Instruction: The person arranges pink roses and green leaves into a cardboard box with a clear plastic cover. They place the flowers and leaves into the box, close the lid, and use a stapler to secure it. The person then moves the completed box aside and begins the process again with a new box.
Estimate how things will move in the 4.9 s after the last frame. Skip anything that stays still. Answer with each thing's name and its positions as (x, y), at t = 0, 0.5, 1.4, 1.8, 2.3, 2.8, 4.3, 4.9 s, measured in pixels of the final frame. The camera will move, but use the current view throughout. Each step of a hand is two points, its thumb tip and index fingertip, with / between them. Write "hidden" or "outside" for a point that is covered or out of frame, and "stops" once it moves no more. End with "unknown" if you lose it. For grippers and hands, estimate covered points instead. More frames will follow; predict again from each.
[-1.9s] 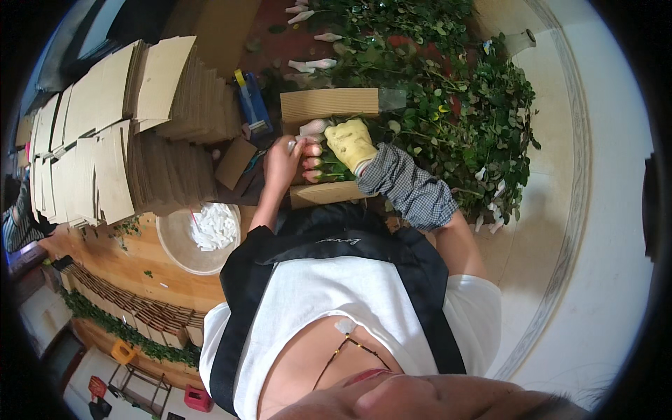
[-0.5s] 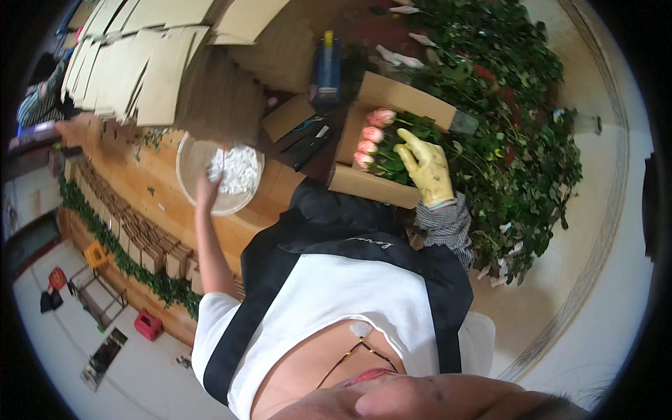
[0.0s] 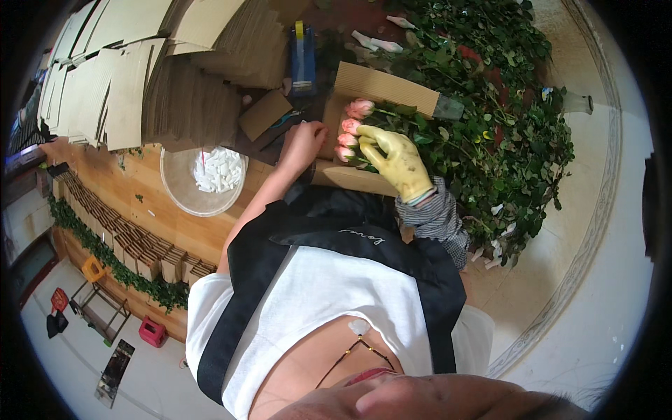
pink rose bunch in cardboard wrap: (378, 131) (377, 130) (374, 127) (373, 127) (374, 129) (379, 137) (371, 124) (368, 121)
small cardboard divider: (265, 114) (265, 114) (265, 114) (265, 114) (265, 114) (273, 121) (350, 120) hidden
left hand: (326, 130)/(325, 132) (331, 141)/(331, 133) (371, 164)/(362, 156) (375, 159)/(365, 145) (308, 126)/(302, 114) (268, 133)/(266, 127) (337, 131)/(352, 114) (339, 151)/(355, 116)
right hand: (364, 146)/(361, 129) (359, 155)/(360, 131) (375, 137)/(370, 122) (380, 125)/(375, 111) (374, 133)/(369, 112) (388, 161)/(392, 132) (365, 171)/(371, 150) (368, 126)/(370, 117)

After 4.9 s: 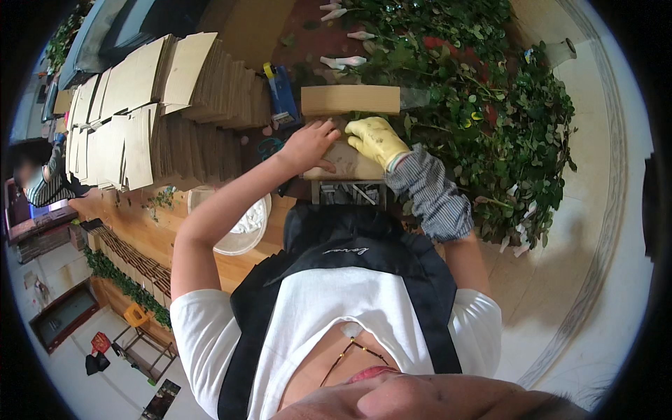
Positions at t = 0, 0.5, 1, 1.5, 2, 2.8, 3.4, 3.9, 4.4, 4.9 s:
pink rose bunch in cardboard wrap: (349, 134) (338, 152) (357, 147) (353, 145) (351, 143) (357, 144) (351, 142) (347, 145) stops
black stapler: (285, 175) (285, 175) (285, 175) (285, 175) (285, 175) (285, 175) (285, 175) (285, 175) (296, 167) (309, 174)
left hand: (331, 168)/(337, 132) (326, 165)/(325, 131) (327, 153)/(325, 141) (340, 173)/(332, 142) (337, 165)/(319, 147) (343, 163)/(348, 136) (339, 156)/(327, 129) (339, 159)/(330, 148) (298, 184)/(285, 166) (295, 203)/(292, 167)
right hand: (348, 138)/(349, 129) (354, 135)/(353, 128) (396, 151)/(396, 125) (359, 155)/(349, 134) (352, 157)/(355, 137) (362, 114)/(359, 107) (358, 153)/(357, 147) (363, 137)/(353, 111) (353, 158)/(336, 141) (352, 159)/(335, 143)

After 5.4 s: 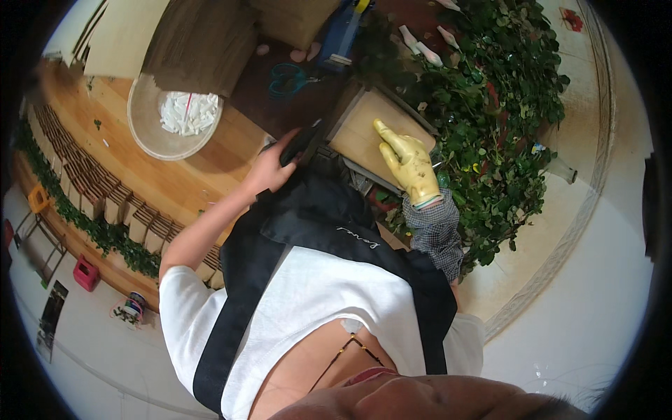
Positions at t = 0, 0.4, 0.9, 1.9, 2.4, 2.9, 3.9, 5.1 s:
black stapler: (299, 144) (295, 151) (297, 147) (322, 100) (327, 94) (416, 193) (408, 191) (280, 103)
left hand: (296, 161)/(297, 130) (281, 143)/(302, 123) (284, 145)/(298, 125) (329, 98)/(328, 108) (317, 123)/(314, 112) (375, 161)/(408, 143) (374, 149)/(375, 144) (271, 119)/(275, 98)
right hand: (384, 146)/(379, 123) (388, 144)/(383, 121) (388, 144)/(383, 122) (383, 147)/(379, 122) (384, 159)/(388, 137) (399, 203)/(405, 205) (396, 200)/(387, 200) (326, 62)/(321, 65)

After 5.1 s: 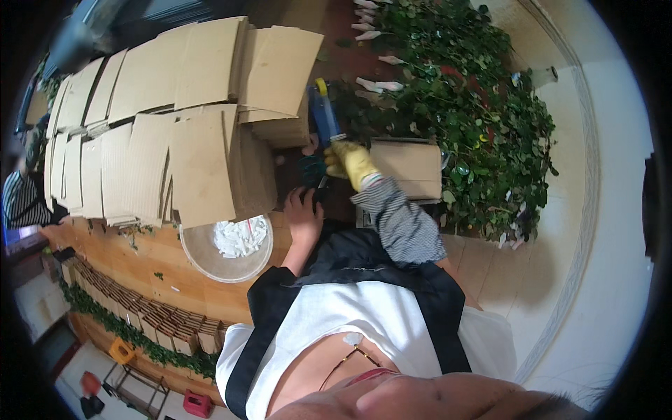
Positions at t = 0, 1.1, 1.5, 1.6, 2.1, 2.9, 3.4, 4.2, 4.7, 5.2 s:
pink rose bunch in cardboard wrap: (404, 170) (404, 170) (404, 170) (404, 170) (404, 170) (383, 166) (375, 169) (383, 162) (439, 167) (522, 223)
strip of clear tape: hidden hidden hidden (349, 174) (366, 173) (434, 166) (422, 194) hidden hidden hidden
left hand: (318, 205)/(312, 190) (315, 182)/(317, 174) (314, 158)/(320, 158) (331, 150)/(339, 155) (356, 139)/(357, 142) (430, 131)/(440, 120) (413, 184)/(420, 165) (383, 164)/(385, 147) (424, 196)/(425, 187) (489, 257)/(499, 192)
right hand: (331, 143)/(328, 147) (340, 107)/(336, 102) (332, 133)/(325, 145) (354, 194)/(349, 206) (380, 201)/(369, 209) (452, 180)/(440, 184) (429, 207)/(419, 208) (423, 209)/(409, 203) (479, 192)/(467, 173) (544, 256)/(544, 221)

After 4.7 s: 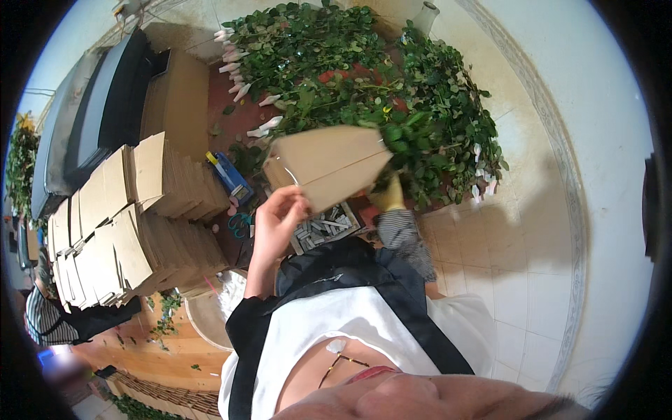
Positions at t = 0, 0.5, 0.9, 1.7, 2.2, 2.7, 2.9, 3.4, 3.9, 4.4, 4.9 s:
pink rose bunch in cardboard wrap: (331, 166) (411, 164) (411, 188) (329, 340) (329, 407) (266, 412) (263, 407) stops
left hand: (302, 202)/(301, 193) (370, 223)/(338, 153) (346, 232)/(325, 170) (365, 367)/(357, 366) (353, 418)/outside outside (306, 409)/(311, 412) (306, 404)/(311, 404) (307, 404)/(310, 403) outside outside
right hand: (391, 162)/(373, 153) (469, 177)/(440, 141) (451, 159)/(419, 128) (279, 368)/(265, 365) outside outside outside (278, 414)/(272, 416) (280, 391)/(282, 392) (266, 399)/(263, 395) (251, 395)/(250, 388)

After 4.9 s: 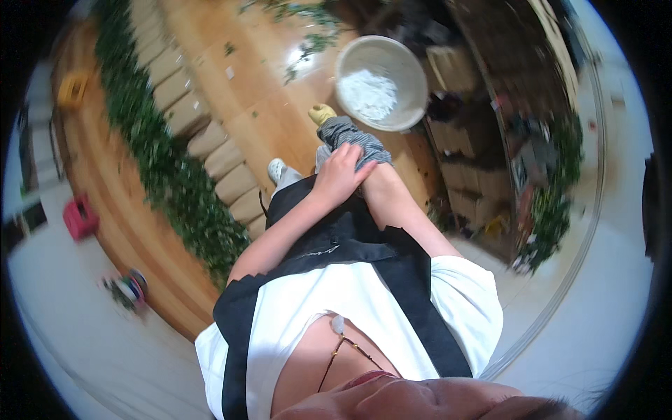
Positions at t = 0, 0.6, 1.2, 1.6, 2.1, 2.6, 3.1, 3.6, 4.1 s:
long corrugated cardboard sheet: hidden (526, 128) (432, 47) (440, 61) (451, 84) (544, 161) (547, 173) (594, 191) (583, 150)
left hand: (371, 162)/(358, 158) (490, 277)/(487, 274) (417, 64)/(407, 63) (420, 65)/(418, 70) (424, 96)/(424, 103) (504, 164)/(493, 153) (516, 147)/(519, 128) (559, 159)/(561, 156) (517, 157)/(515, 156)
right hand: (310, 123)/(312, 120) (457, 223)/(451, 219) (544, 182)/(549, 181) (542, 165)/(549, 163) (542, 160)/(546, 155) (531, 159)/(534, 152) (556, 180)/(557, 173) (588, 210)/(588, 203) (545, 164)/(546, 158)

